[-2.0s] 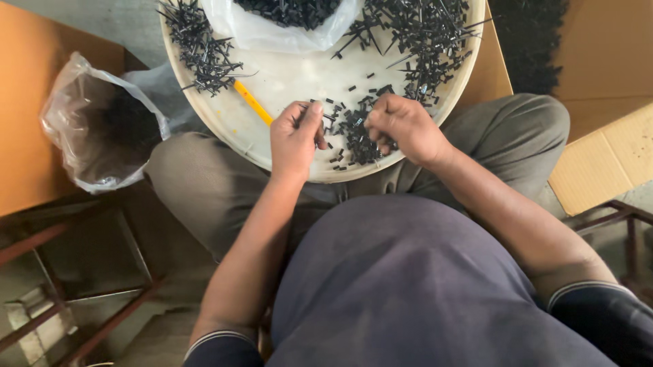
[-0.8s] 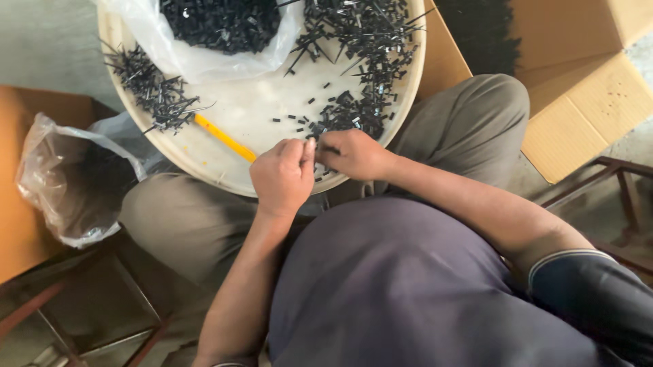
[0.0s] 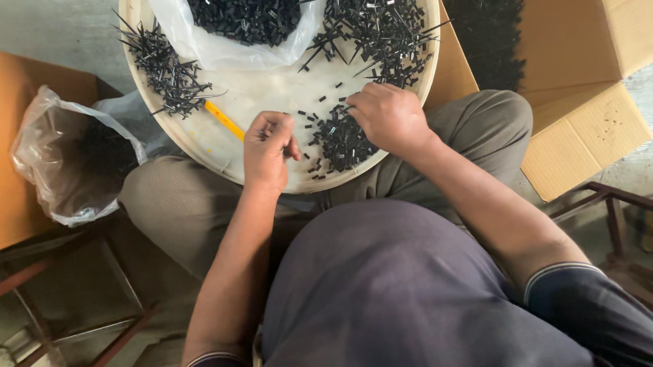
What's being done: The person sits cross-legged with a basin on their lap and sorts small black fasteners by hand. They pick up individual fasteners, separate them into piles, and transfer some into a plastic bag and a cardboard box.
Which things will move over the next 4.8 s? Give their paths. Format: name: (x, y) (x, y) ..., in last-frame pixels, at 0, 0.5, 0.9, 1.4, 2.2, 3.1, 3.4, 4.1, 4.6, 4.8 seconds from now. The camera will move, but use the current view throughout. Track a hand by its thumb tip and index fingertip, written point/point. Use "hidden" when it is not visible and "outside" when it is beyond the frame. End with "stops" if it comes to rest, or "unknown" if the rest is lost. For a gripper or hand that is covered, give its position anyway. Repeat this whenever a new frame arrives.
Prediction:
bunch of thin black plastic stems: (269, 136) (319, 149) (309, 148) (304, 145) (296, 139) (313, 151) (302, 142) (298, 142) (307, 149) (307, 144)
left hand: (287, 118)/(288, 122) (333, 141)/(329, 136) (326, 134)/(323, 133) (328, 132)/(322, 132) (315, 122)/(311, 132) (330, 131)/(319, 141) (319, 125)/(313, 133) (316, 123)/(311, 133) (324, 129)/(313, 140) (327, 132)/(315, 143)
right hand: (354, 111)/(354, 103) (335, 137)/(335, 129) (344, 130)/(342, 121) (356, 113)/(352, 123) (344, 135)/(341, 128) (355, 107)/(354, 117) (358, 113)/(351, 129) (362, 124)/(350, 133) (333, 143)/(340, 133) (336, 146)/(341, 142)

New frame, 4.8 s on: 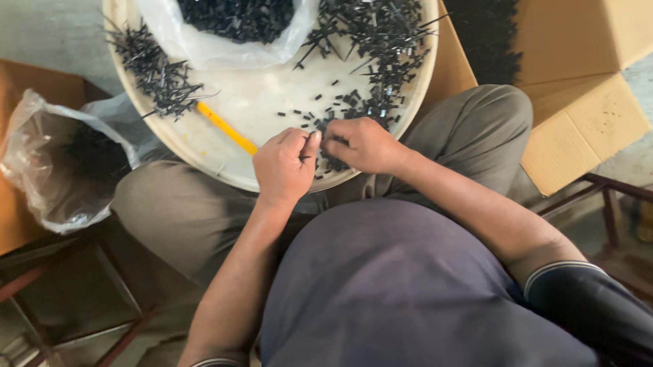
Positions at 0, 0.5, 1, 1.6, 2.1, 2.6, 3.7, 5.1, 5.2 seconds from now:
bunch of thin black plastic stems: (298, 146) (298, 136) (280, 136) (281, 140) (286, 144) (289, 151) hidden (298, 139) (297, 140)
left hand: (318, 133)/(306, 145) (311, 131)/(306, 147) (265, 114)/(277, 123) (266, 112)/(276, 124) (278, 118)/(280, 111) (291, 125)/(297, 120) (325, 142)/(323, 138) (315, 128)/(316, 138) (311, 126)/(315, 138)
right hand: (328, 147)/(333, 142) (325, 154)/(334, 150) (333, 143)/(336, 140) (346, 123)/(334, 137) (336, 141)/(328, 139) (393, 113)/(394, 103) (342, 143)/(339, 132) (330, 147)/(347, 144) (330, 148)/(348, 145)

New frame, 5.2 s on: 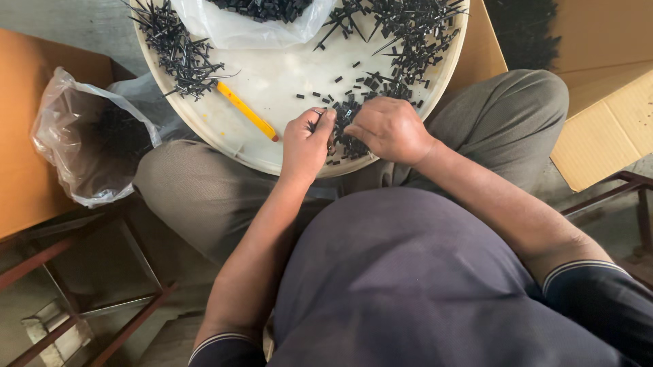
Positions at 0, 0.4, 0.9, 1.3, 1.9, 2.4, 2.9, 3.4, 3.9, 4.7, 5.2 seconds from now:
bunch of thin black plastic stems: (314, 124) (305, 124) (301, 124) (299, 123) (295, 122) (310, 141) (322, 130) (320, 146) (325, 141) (305, 128) (336, 150)
left hand: (329, 109)/(332, 123) (323, 107)/(323, 122) (347, 123)/(337, 127) (341, 118)/(332, 125) (290, 100)/(295, 113) (316, 111)/(313, 123) (343, 121)/(341, 122) (348, 130)/(345, 128) (346, 125)/(337, 123) (325, 110)/(325, 128) (351, 129)/(338, 135)
right hand: (348, 133)/(366, 130) (363, 114)/(356, 113) (352, 103)/(359, 115) (350, 123)/(354, 129) (347, 138)/(354, 132) (381, 110)/(381, 103) (362, 146)/(346, 138) (362, 120)/(359, 115) (375, 106)/(368, 113) (362, 115)/(359, 108) (358, 103)/(362, 114)

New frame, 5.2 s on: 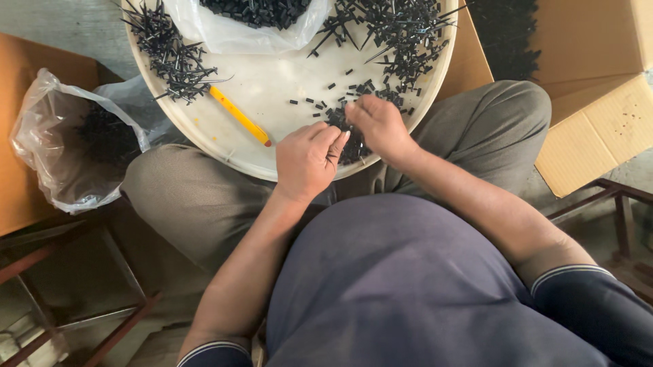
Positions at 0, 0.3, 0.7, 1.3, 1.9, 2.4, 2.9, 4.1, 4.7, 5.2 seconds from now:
bunch of thin black plastic stems: (329, 153) (320, 142) (296, 140) (290, 129) (310, 133) (315, 140) (309, 136) (314, 136) (299, 130) (318, 141)
cluster of black sprues with fasteners attached: (336, 30) (336, 30) (336, 30) (325, 33) (349, 99) (351, 104) (343, 111) (358, 109) (356, 109) (360, 113)
left hand: (345, 132)/(332, 138) (335, 123)/(323, 131) (290, 109)/(294, 122) (275, 104)/(287, 115) (331, 128)/(329, 111) (335, 130)/(334, 124) (331, 124)/(329, 118) (332, 124)/(329, 127) (304, 107)/(310, 117) (340, 133)/(341, 129)
right hand: (350, 107)/(354, 117) (359, 117)/(356, 121) (344, 147)/(348, 138) (338, 69)/(327, 48) (352, 123)/(345, 87) (357, 101)/(343, 101) (346, 128)/(346, 116) (349, 131)/(356, 130) (352, 122)/(358, 123) (355, 112)/(345, 119)

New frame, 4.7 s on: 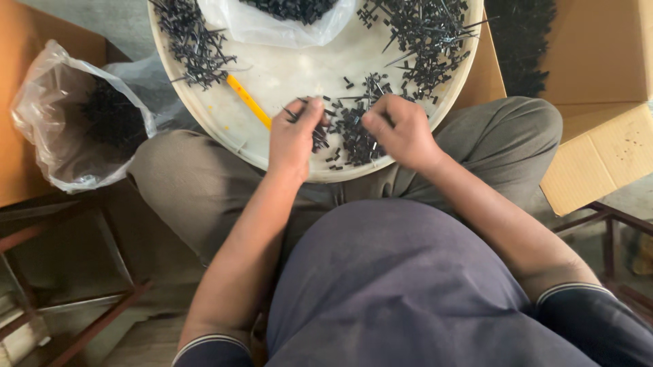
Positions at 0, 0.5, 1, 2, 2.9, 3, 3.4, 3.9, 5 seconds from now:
bunch of thin black plastic stems: (310, 124) (330, 137) (325, 132) (318, 131) (310, 132) (312, 133) (319, 133) (317, 128) (319, 123)
cluster of black sprues with fasteners attached: (372, 107) (375, 111) (371, 124) hidden hidden hidden hidden hidden hidden
left hand: (318, 101)/(322, 112) (354, 130)/(354, 126) (342, 119)/(342, 119) (330, 116)/(330, 128) (326, 119)/(325, 113) (342, 131)/(336, 117) (346, 119)/(340, 113) (339, 117)/(340, 117) (336, 112)/(333, 116)
right hand: (365, 120)/(370, 122) (368, 111)/(357, 117) (365, 114)/(358, 107) (352, 150)/(362, 145) (379, 95)/(381, 85) (375, 101)/(377, 94) (358, 120)/(364, 116) (356, 128)/(353, 113) (352, 136)/(357, 132)

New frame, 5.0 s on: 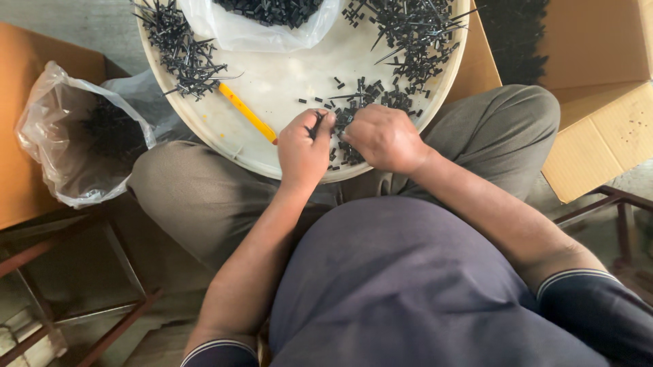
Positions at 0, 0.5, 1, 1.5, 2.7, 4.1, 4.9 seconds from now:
left hand: (331, 115)/(328, 120) (330, 125)/(336, 121) (349, 143)/(349, 139) (348, 137)/(343, 134) (333, 136)/(330, 139) outside/(110, 13) (339, 118)/(339, 97)
right hand: (348, 138)/(353, 134) (375, 117)/(371, 109) (365, 116)/(363, 120) (355, 119)/(367, 122) (347, 150)/(354, 144) (361, 144)/(369, 139) (386, 102)/(388, 98)

